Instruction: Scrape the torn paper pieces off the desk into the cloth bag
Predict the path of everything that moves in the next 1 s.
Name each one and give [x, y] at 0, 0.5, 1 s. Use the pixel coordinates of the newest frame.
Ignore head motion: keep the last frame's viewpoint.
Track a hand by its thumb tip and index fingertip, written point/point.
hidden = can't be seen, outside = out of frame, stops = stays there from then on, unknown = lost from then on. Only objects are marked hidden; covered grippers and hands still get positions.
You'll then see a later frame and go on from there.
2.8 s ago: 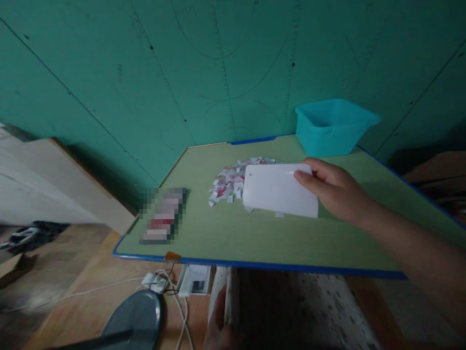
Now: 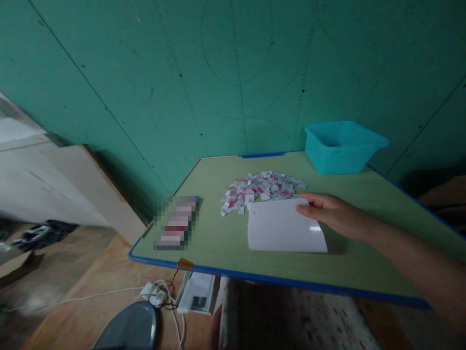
white plastic scraper: [286, 226] [278, 225] [275, 242]
right hand: [294, 208]/[291, 213] [292, 215]/[298, 219] [289, 232]/[297, 233]

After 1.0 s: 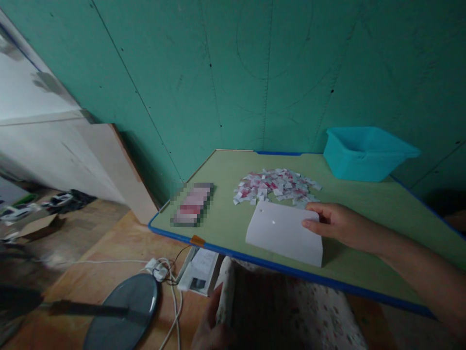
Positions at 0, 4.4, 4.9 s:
white plastic scraper: [285, 232] [310, 199] [302, 210]
patterned cloth bag: [288, 313] hidden [291, 340]
right hand: [301, 224]/[308, 228] [323, 189]/[336, 200] [314, 201]/[321, 209]

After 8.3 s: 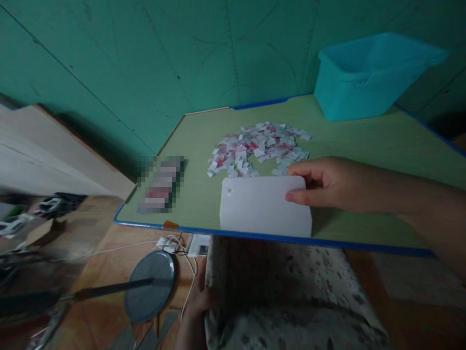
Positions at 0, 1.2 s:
white plastic scraper: [266, 205] [284, 169]
right hand: [285, 199]/[298, 198] [298, 157]/[304, 162]

